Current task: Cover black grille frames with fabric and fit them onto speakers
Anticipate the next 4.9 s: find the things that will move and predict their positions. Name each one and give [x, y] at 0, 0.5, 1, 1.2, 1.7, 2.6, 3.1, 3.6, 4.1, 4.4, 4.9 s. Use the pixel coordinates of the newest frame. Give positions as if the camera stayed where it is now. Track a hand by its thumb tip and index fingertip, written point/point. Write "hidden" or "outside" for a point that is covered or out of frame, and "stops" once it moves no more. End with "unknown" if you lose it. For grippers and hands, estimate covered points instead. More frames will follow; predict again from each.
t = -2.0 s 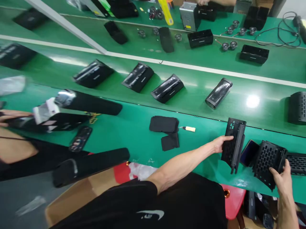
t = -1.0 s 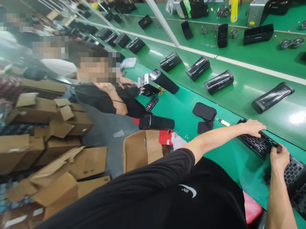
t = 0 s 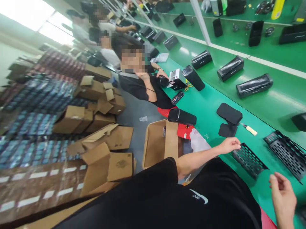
black perforated grille frame: [250, 160] [242, 159] stops
black fabric sheet: [228, 130] [229, 130] [232, 131] [231, 131] [228, 135] [251, 133] [254, 141] [246, 146] [245, 146] [251, 148] [273, 163]
small pile of black fabric: [228, 130] [228, 130] [228, 130] [228, 132] [226, 137] [231, 127] [229, 127] [221, 125] [221, 125] [221, 125] [226, 128]
left hand: [244, 145]/[241, 145] [228, 132]/[226, 130] [224, 130]/[225, 128] [226, 128]/[225, 130] [234, 130]/[231, 134] [225, 123]/[224, 126] [235, 127]/[233, 122] [247, 139]/[241, 140] [246, 140]/[245, 141] [243, 136]/[238, 139] [229, 127]/[229, 129]
right hand: [275, 176]/[278, 176] [233, 134]/[239, 136] [233, 134]/[236, 135] [234, 132]/[236, 135] [233, 133]/[237, 136] [262, 141]/[266, 145] [267, 148]/[266, 142] [258, 148]/[263, 152] [259, 147]/[262, 151] [268, 152]/[269, 161] [283, 162]/[284, 166]

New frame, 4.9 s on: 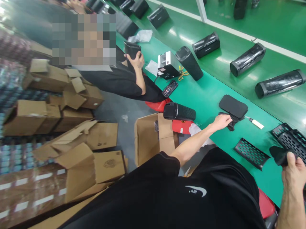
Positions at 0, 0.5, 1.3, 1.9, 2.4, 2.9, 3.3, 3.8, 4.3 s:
black perforated grille frame: [252, 153] [252, 153] [250, 153] [251, 156] [261, 157] [263, 160] stops
black fabric sheet: [282, 156] [244, 149] [250, 153] [251, 155] [260, 156] stops
left hand: [231, 121]/[230, 122] [223, 116]/[225, 114] [228, 122]/[227, 116] [249, 144]/[247, 143] [250, 147]/[253, 137] [253, 142]/[256, 139] [254, 141]/[256, 139] [255, 142]/[256, 139] [252, 142]/[255, 137]
right hand: [289, 153]/[287, 157] [254, 149]/[253, 151] [260, 154]/[263, 159] [266, 157]/[269, 159] [275, 164]/[281, 167] [278, 165]/[282, 166] [281, 166]/[282, 166] [280, 164]/[284, 169] [279, 162]/[285, 169]

